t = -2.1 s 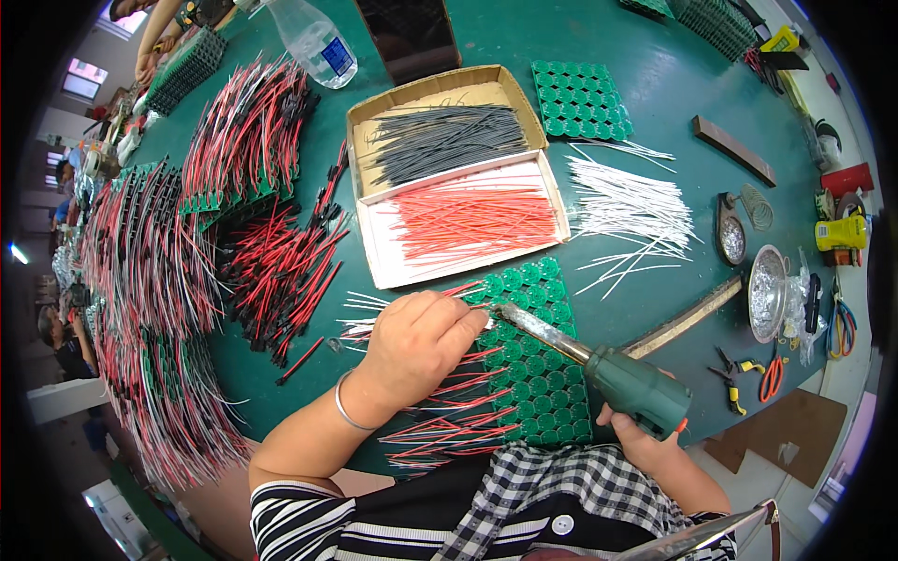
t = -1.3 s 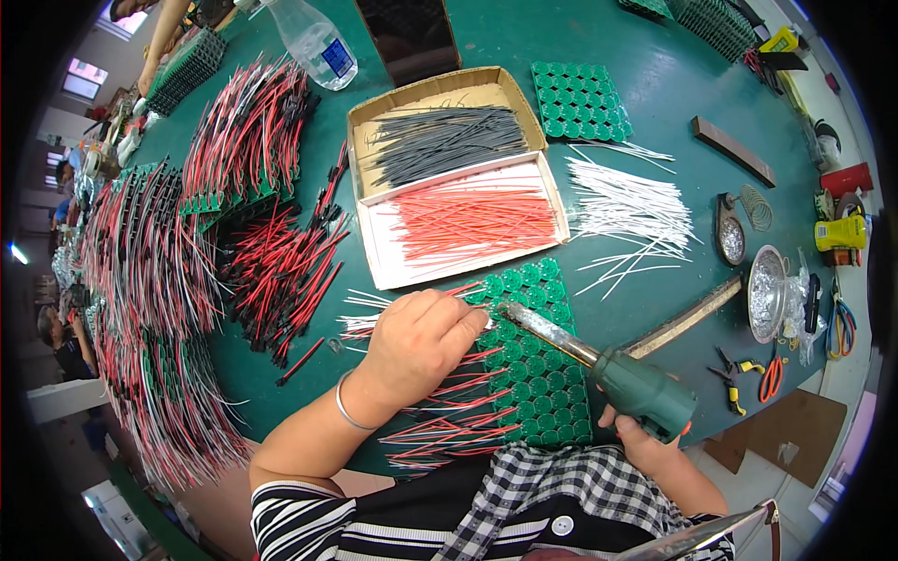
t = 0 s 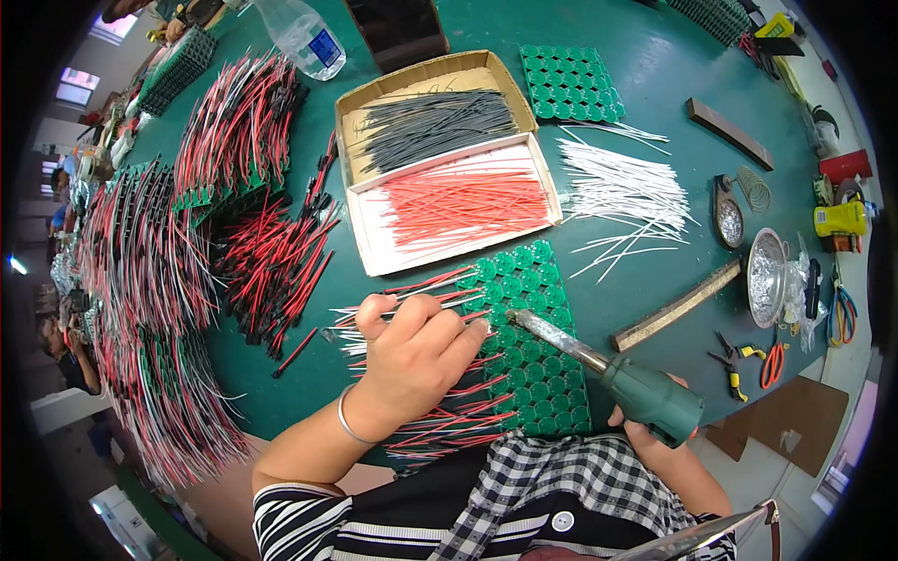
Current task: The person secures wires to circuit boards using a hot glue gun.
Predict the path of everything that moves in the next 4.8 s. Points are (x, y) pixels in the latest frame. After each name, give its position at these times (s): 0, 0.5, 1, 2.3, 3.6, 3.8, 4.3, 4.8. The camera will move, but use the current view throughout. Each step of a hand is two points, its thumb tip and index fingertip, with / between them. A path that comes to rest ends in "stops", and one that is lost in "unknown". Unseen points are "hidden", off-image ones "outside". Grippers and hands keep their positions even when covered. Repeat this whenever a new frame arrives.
green soldering gun with metal barrel: (630, 383) (621, 381) (631, 379) (629, 395) (633, 409) (628, 419) (617, 415) (626, 412)
small bunch of white wires: (359, 346) (361, 345) (359, 341) (365, 361) (367, 361) (372, 376) (374, 376) (367, 383)
left hand: (465, 336)/(477, 326) (469, 337)/(483, 325) (470, 336)/(483, 326) (470, 358)/(481, 346) (473, 357)/(486, 352) (481, 372)/(490, 366) stops
right hand: (613, 420)/(611, 393) (606, 417)/(606, 392) (614, 415)/(614, 388) (614, 435)/(609, 419) (613, 443)/(614, 415) (613, 449)/(612, 429) stops

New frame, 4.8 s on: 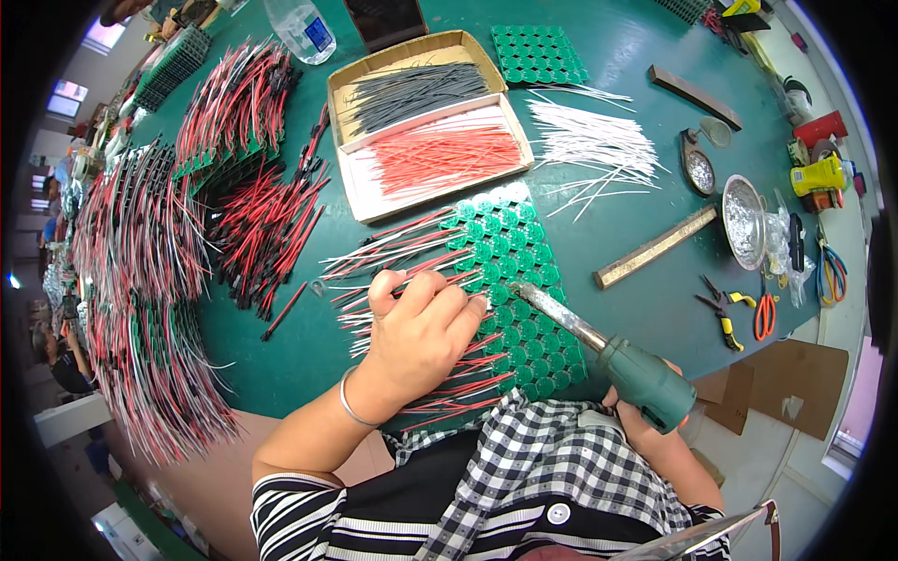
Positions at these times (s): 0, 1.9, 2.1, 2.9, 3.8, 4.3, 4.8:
green soldering gun with metal barrel: (627, 365) (620, 402) (615, 402) (631, 409) (627, 417) (618, 415) (615, 408)
small bunch of white wires: (361, 330) (378, 359) (378, 359) (378, 358) (387, 377) stops
left hand: (477, 313)/(486, 302) (486, 350)/(494, 344) (485, 351)/(493, 344) (485, 351)/(496, 345) (492, 368)/(500, 361) (491, 366)/(499, 360) unknown
right hand: (610, 405)/(608, 386) (609, 424)/(607, 408) (605, 427)/(602, 411) (616, 434)/(611, 421) (605, 441)/(604, 425) (603, 443)/(601, 425) (598, 438)/(602, 420)

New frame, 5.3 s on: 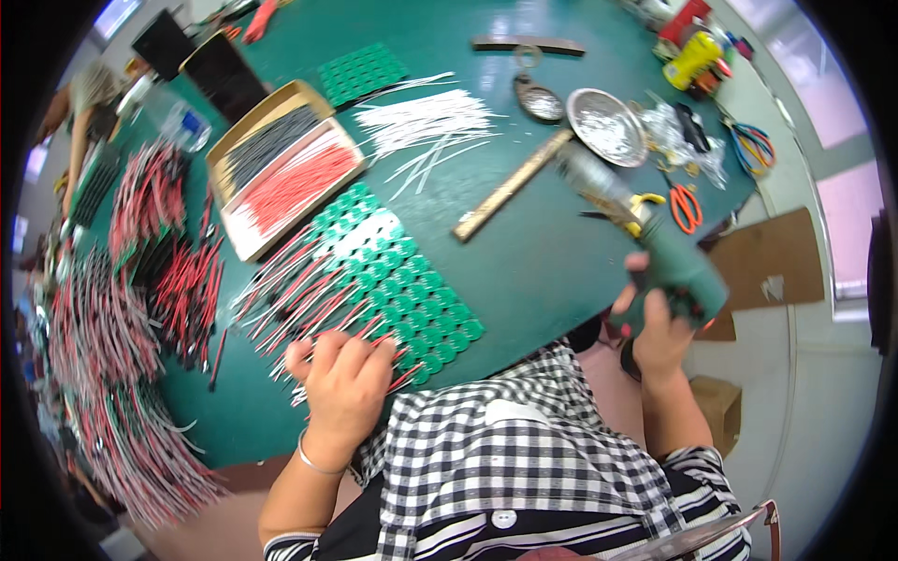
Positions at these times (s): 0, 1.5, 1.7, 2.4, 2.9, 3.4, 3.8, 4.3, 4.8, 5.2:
green soldering gun with metal barrel: (662, 252) (564, 373) (586, 367) (582, 377) (571, 380) (600, 360) (579, 359) (564, 355) (553, 354) (570, 333)
small bunch of white wires: (300, 394) (322, 414) (323, 414) (325, 414) (328, 412) (327, 413) (321, 413) hidden hidden hidden
left hand: (378, 356)/(388, 348) (410, 367)/(411, 363) (410, 365)/(411, 363) (412, 379)/(421, 371) (420, 380)/(424, 372) (420, 378)/(422, 378) (414, 381)/(419, 373) (378, 360)/(379, 352) (388, 354)/(388, 346) (348, 343)/(344, 321)
right hand: (648, 289)/(648, 252) (557, 402)/(546, 387) (563, 400)/(556, 385) (576, 408)/(566, 394) (568, 405)/(559, 391) (580, 396)/(573, 392) (564, 395)/(558, 380) (558, 390)/(549, 377) (554, 393)/(548, 368) (564, 376)/(553, 352)

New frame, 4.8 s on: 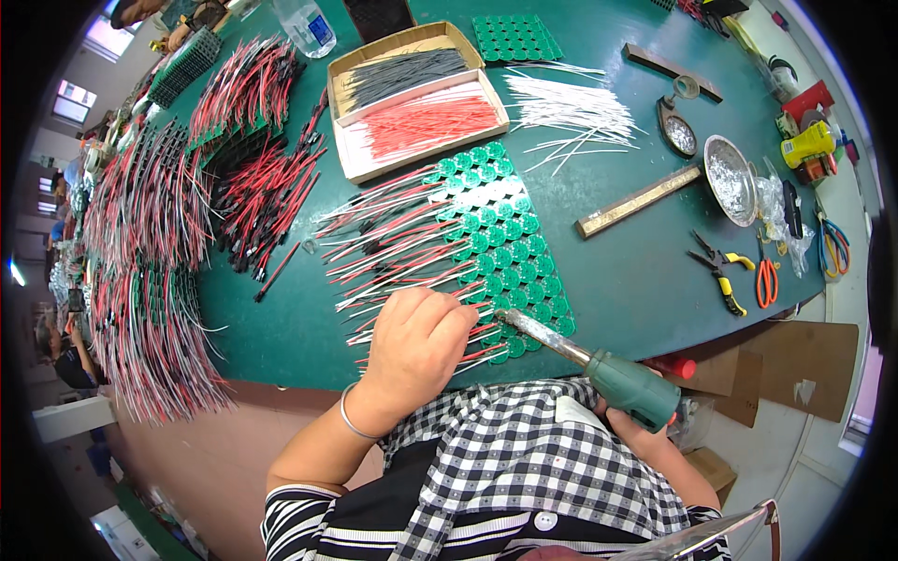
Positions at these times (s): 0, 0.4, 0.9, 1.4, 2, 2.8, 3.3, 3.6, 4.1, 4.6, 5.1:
green soldering gun with metal barrel: (610, 376) (635, 362) (636, 295) (628, 292) (622, 289) (629, 293) (638, 317) (635, 319) (637, 321) (631, 302) (639, 223)
left hand: (463, 324)/(470, 316) (428, 301)/(436, 277) (439, 273)/(439, 260) (444, 281)/(457, 265) (439, 267)/(454, 251) (437, 281)/(457, 263) (450, 303)/(466, 289) (449, 304)/(466, 290) (454, 319)/(473, 305) (448, 305)/(469, 289) (419, 228)/(436, 211)
right hand: (598, 414)/(600, 388) (616, 400)/(614, 374) (631, 336)/(623, 295) (622, 331)/(611, 294) (618, 329)/(607, 290) (627, 334)/(613, 295) (634, 360)/(621, 316) (630, 355)/(619, 334) (632, 365)/(623, 321) (629, 340)/(619, 301) (642, 265)/(629, 224)

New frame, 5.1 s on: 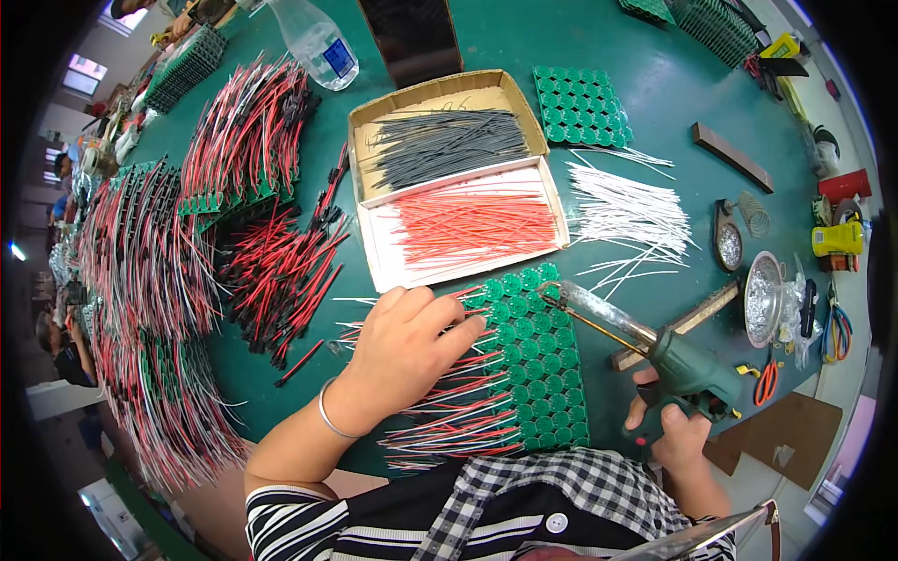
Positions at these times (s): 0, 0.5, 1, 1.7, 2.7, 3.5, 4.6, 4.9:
green soldering gun with metal barrel: (672, 359) (623, 365) (625, 362) (628, 368) (621, 367) (643, 358) (619, 370) (618, 370)
right hand: (664, 408)/(662, 352) (619, 412)/(619, 357) (621, 411)/(620, 356) (624, 416)/(622, 363) (618, 414)/(616, 361) (635, 408)/(637, 354) (614, 416)/(613, 368) (614, 416)/(614, 368)

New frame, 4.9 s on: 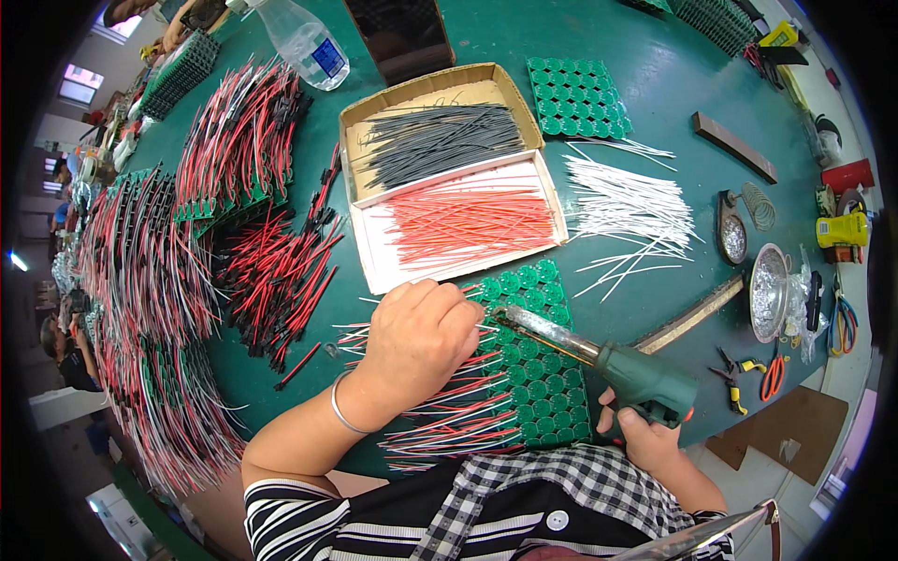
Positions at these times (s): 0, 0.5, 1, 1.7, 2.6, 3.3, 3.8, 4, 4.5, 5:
green soldering gun with metal barrel: (622, 367) (689, 352) (627, 387) (616, 385) (712, 365) (784, 390) (771, 376) (778, 371) (760, 339) (762, 350)
right hand: (618, 415)/(617, 365) (674, 401)/(675, 355) (605, 425)/(609, 402) (598, 422)/(598, 398) (693, 414)/(699, 370) (763, 424)/(770, 391) (752, 402)/(755, 374) (762, 402)/(765, 374) (746, 382)/(744, 351) (742, 391)/(745, 357)

